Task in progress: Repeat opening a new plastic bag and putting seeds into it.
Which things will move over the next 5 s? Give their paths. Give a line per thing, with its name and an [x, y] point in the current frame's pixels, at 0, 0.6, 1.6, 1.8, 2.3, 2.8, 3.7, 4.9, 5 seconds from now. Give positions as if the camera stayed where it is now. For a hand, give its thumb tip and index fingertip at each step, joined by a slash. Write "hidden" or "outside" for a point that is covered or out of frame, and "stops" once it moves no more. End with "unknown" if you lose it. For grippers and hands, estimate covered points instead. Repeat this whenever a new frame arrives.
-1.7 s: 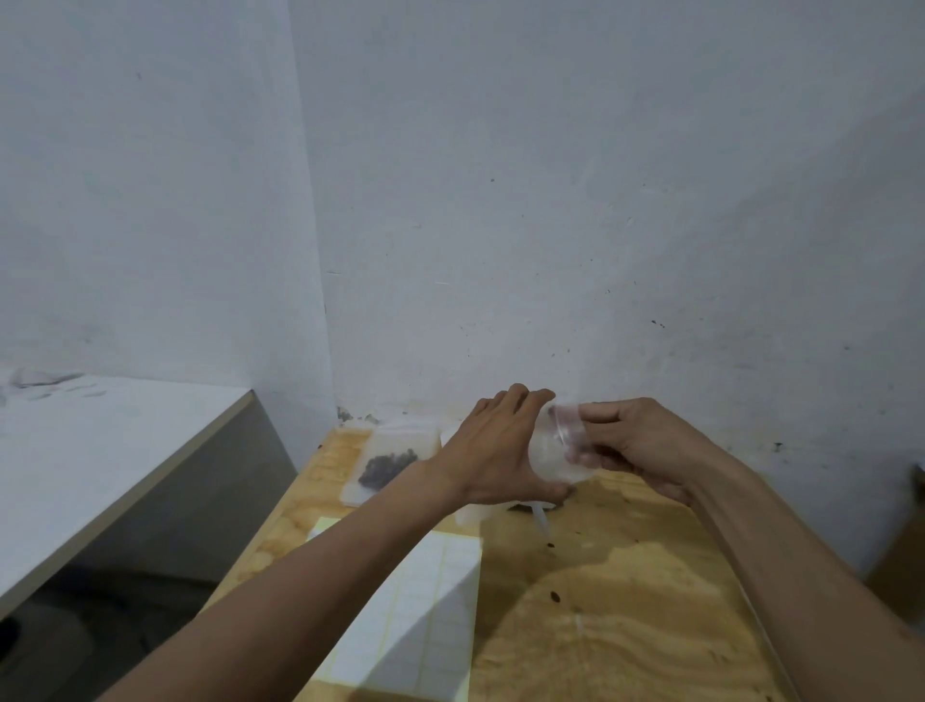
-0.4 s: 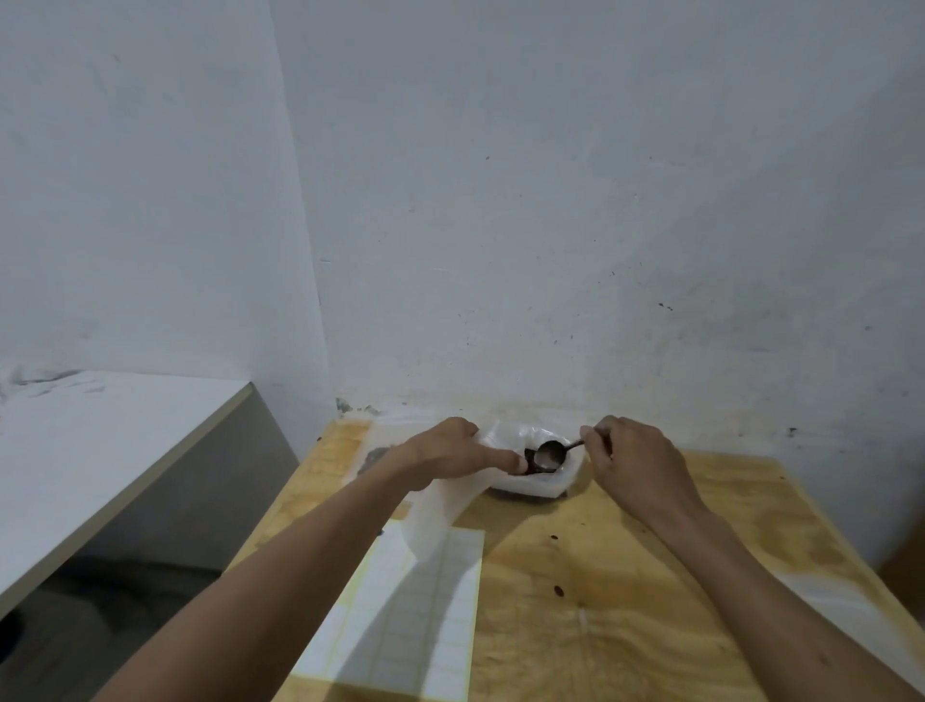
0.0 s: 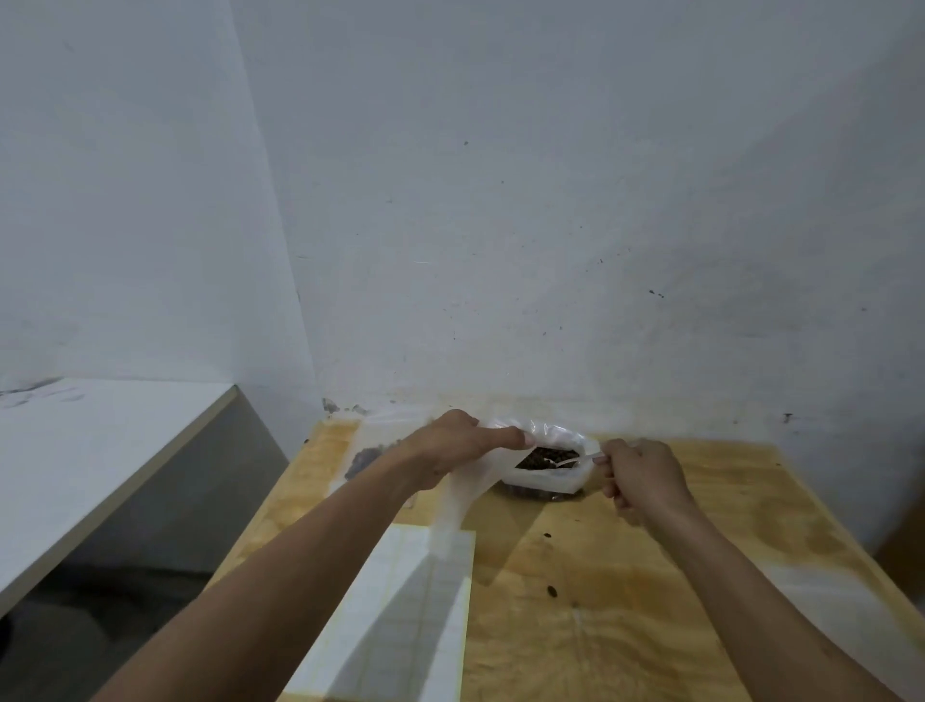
metal spoon: [578, 460] [557, 399] [593, 450] [588, 427] [530, 399] [587, 450] [549, 405] [575, 476] [575, 476]
small translucent plastic bag: [465, 489] [437, 484] [467, 475] [446, 472] [428, 488] [467, 490] [423, 477] [458, 426] [479, 425]
left hand: [534, 441]/[495, 447] [504, 463]/[466, 398] [537, 432]/[489, 405] [517, 425]/[482, 402] [503, 466]/[471, 413] [547, 458]/[514, 439] [494, 442]/[460, 408] [447, 354]/[480, 381] [453, 354]/[499, 386]
right hand: [611, 450]/[596, 472] [604, 382]/[591, 405] [628, 443]/[612, 464] [634, 415]/[619, 435] [566, 368]/[566, 408] [626, 427]/[631, 464] [591, 388]/[578, 413] [565, 423]/[581, 407] [524, 425]/[522, 430]

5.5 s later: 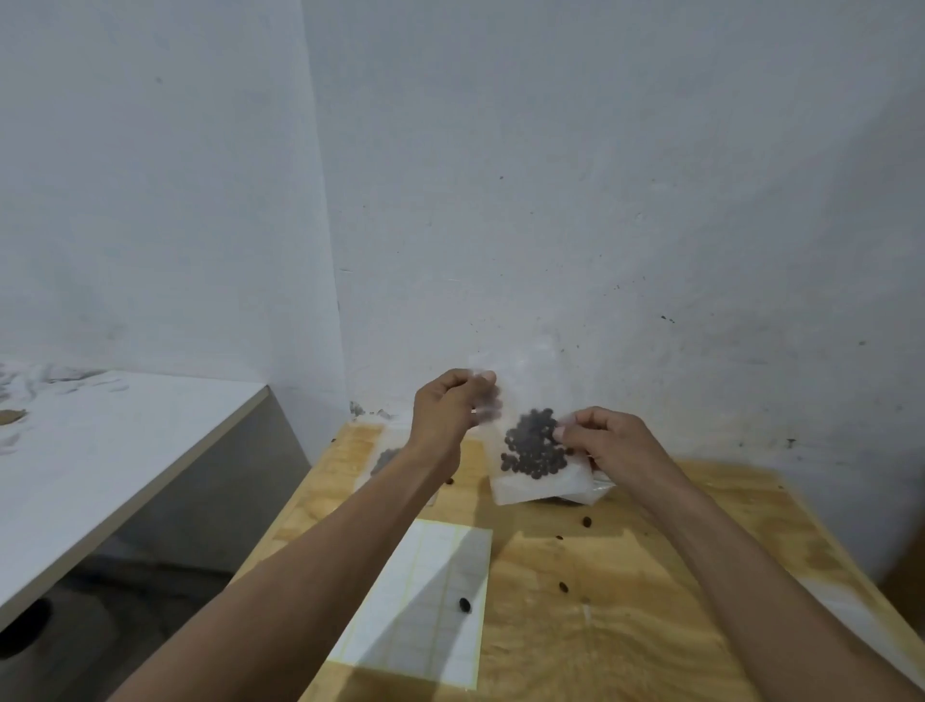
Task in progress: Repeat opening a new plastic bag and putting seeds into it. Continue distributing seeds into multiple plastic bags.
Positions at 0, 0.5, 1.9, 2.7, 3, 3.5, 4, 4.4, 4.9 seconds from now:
small translucent plastic bag: [529, 427] [548, 484] [490, 443] [412, 460] [413, 459] [403, 452] stops
small translucent plastic bag: [860, 625] [860, 625] [860, 625] hidden hidden hidden outside outside [823, 490]
left hand: [492, 381]/[492, 392] [527, 395]/[531, 410] [471, 451]/[458, 442] [383, 448]/[370, 463] [384, 443]/[373, 459] [481, 404]/[479, 403] [839, 669]/[747, 577] [798, 625]/[741, 565] [723, 421]/[717, 418]
right hand: [554, 430]/[552, 433] [555, 409]/[563, 394] [496, 445]/[511, 462] [427, 455]/[439, 465] [431, 451]/[445, 464] [581, 405]/[588, 416] [876, 619]/[921, 643] [902, 620]/outside [803, 392]/[784, 449]

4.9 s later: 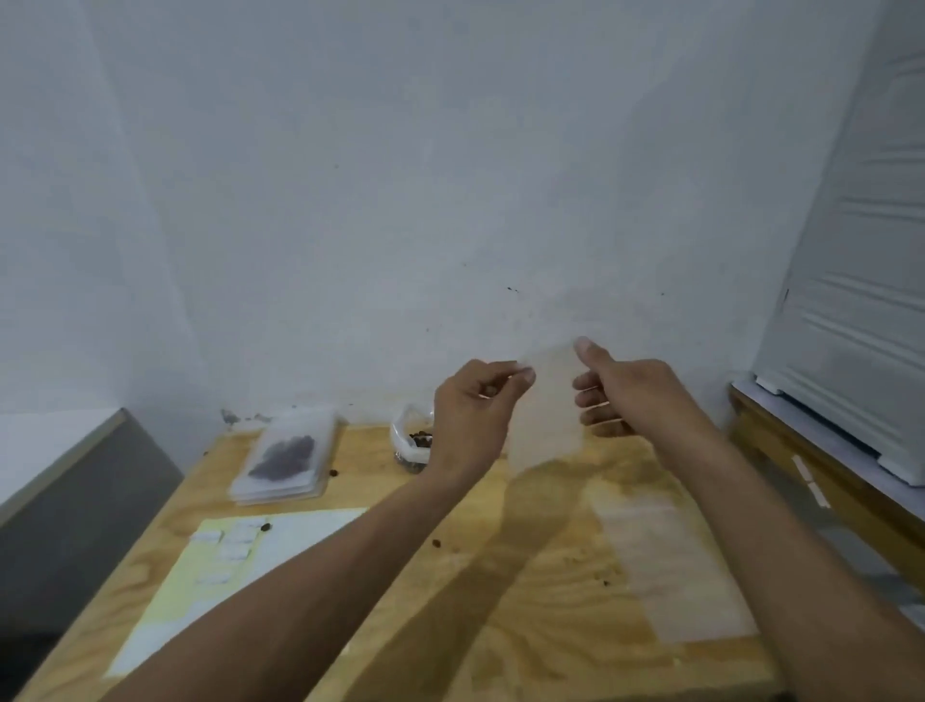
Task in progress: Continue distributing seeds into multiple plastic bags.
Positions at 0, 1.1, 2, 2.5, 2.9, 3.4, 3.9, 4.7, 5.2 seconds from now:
metal spoon: [471, 444] [471, 444] [471, 444] [471, 444] [471, 444] [471, 444] [468, 408] [484, 423] [452, 367]
small translucent plastic bag: [546, 408] [376, 402] [373, 414] [380, 419] [395, 425] [352, 456] [370, 458] [359, 459] [342, 464]
left hand: [528, 372]/[526, 371] [354, 372]/[346, 406] [397, 461]/[388, 372] [410, 451]/[402, 380] [423, 456]/[415, 392] [414, 423]/[386, 398] [432, 418]/[408, 422] [421, 419]/[397, 420] [404, 430]/[378, 395]
right hand: [580, 339]/[576, 388] [390, 387]/[392, 407] [400, 414]/[412, 422] [391, 418]/[381, 419] [403, 420]/[426, 434] [481, 394]/[508, 400] [485, 391]/[472, 404] [522, 395]/[511, 422] [489, 332]/[482, 362]

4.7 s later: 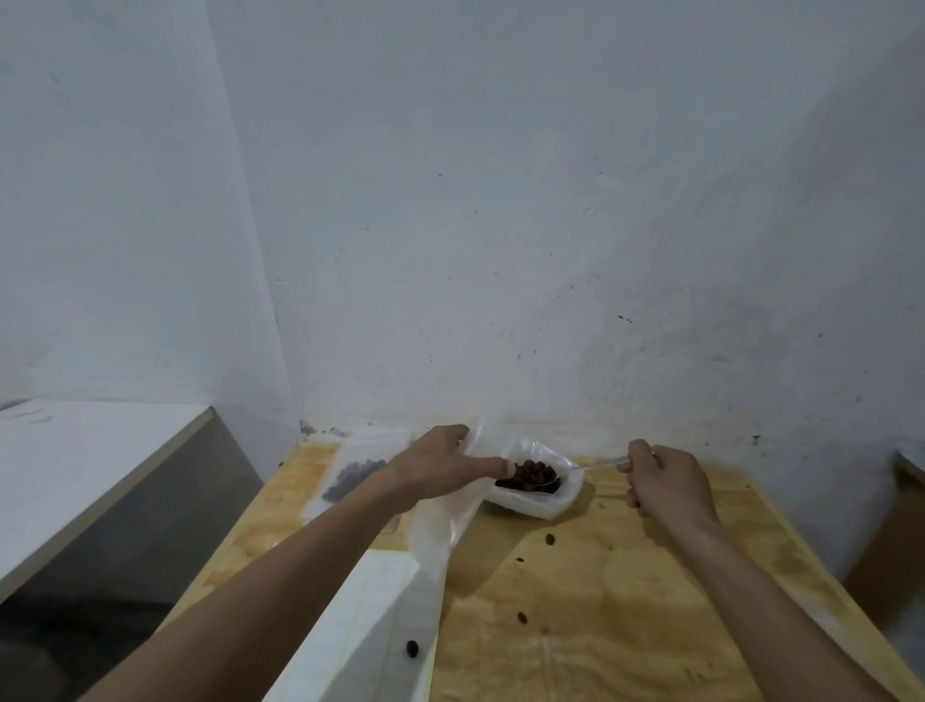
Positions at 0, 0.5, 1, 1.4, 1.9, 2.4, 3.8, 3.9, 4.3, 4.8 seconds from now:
metal spoon: [581, 468] [549, 404] [577, 447] [581, 482] [577, 411] [549, 393] [531, 399] [522, 402] [519, 390] [555, 497]
small translucent plastic bag: [448, 507] [434, 511] [457, 514] [481, 505] [433, 511] [445, 516] [408, 491] [402, 492] [404, 500] [404, 459]
left hand: [517, 464]/[485, 456] [499, 477]/[466, 426] [517, 466]/[482, 450] [542, 454]/[514, 454] [494, 460]/[460, 452] [509, 474]/[483, 460] [461, 440]/[419, 446] [458, 441]/[419, 456] [456, 443]/[427, 456] [399, 388]/[421, 414]
right hand: [636, 445]/[620, 475] [609, 371]/[596, 405] [607, 412]/[617, 438] [626, 467]/[609, 501] [638, 387]/[618, 414] [592, 367]/[592, 394] [598, 384]/[580, 406] [582, 387]/[565, 408] [577, 378]/[558, 395] [577, 470]/[612, 450]

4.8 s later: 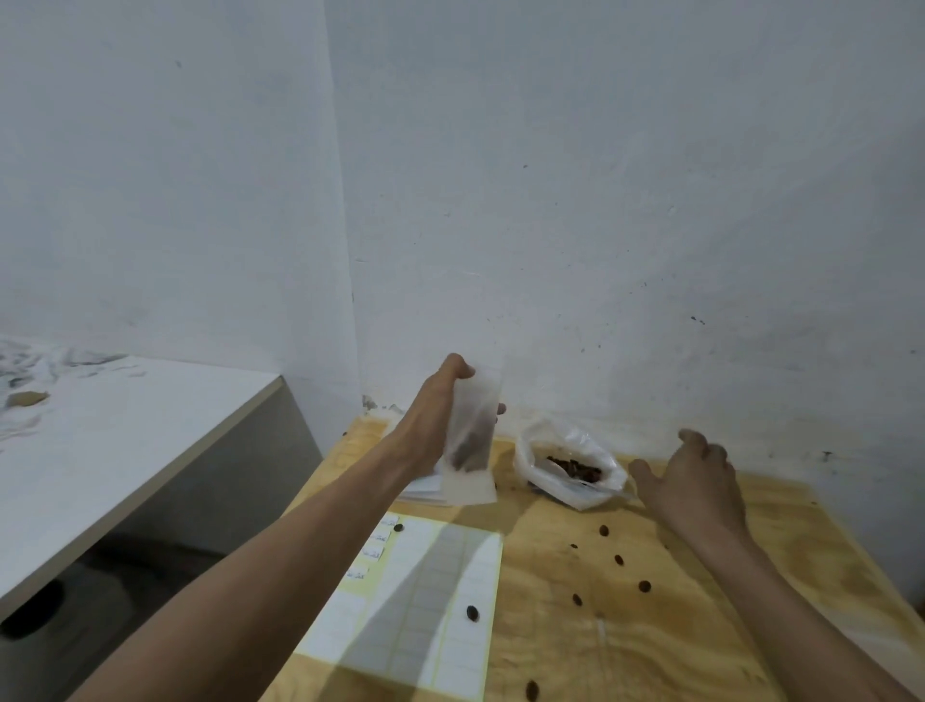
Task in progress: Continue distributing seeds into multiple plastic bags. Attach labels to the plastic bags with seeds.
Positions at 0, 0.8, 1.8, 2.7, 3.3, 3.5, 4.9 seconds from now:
small translucent plastic bag: [471, 437] [532, 454] [510, 479] [447, 431] [423, 455] [425, 454] [425, 448]
small translucent plastic bag: [882, 648] hidden hidden hidden hidden hidden outside
left hand: [473, 369]/[487, 397] [496, 389]/[500, 394] [501, 405]/[502, 413] [426, 422]/[415, 418] [404, 442]/[389, 448] [405, 446]/[392, 450] outside/[794, 575]
right hand: [638, 466]/[674, 450] [539, 422]/[555, 405] [531, 417]/[533, 430] [464, 422]/[478, 440] [435, 447]/[451, 467] [435, 447]/[454, 463] [917, 689]/outside

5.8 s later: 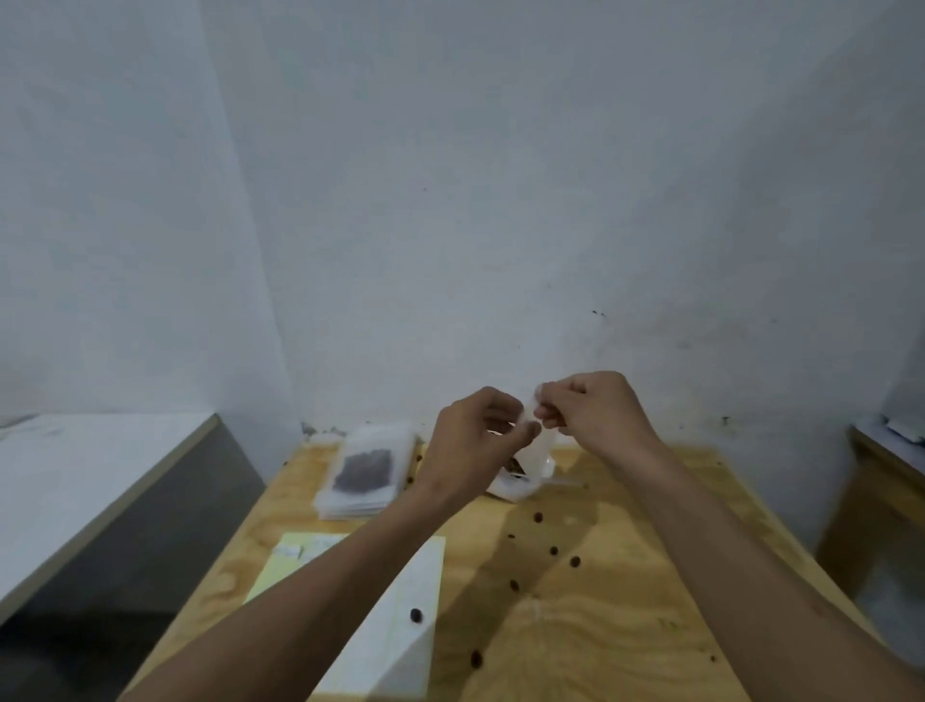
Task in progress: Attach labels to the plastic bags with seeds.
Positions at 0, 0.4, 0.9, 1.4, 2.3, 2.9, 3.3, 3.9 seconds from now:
metal spoon: [549, 482] [549, 482] [549, 482] [549, 482] [549, 482] [534, 472] [543, 447] [548, 473]
small translucent plastic bag: [532, 441] [540, 465] [519, 437] [520, 421] [482, 439] [447, 481] [442, 472] [450, 450]
left hand: [535, 421]/[520, 415] [488, 413]/[496, 428] [508, 397]/[512, 409] [523, 466]/[508, 380] [504, 461]/[473, 401] [498, 429]/[458, 447] [502, 424]/[461, 442] [511, 413]/[472, 433]
right hand: [540, 388]/[537, 415] [510, 399]/[516, 425] [522, 400]/[524, 416] [553, 405]/[548, 408] [514, 413]/[506, 422] [566, 477]/[566, 492] [565, 447]/[574, 462] [572, 481]/[566, 493]

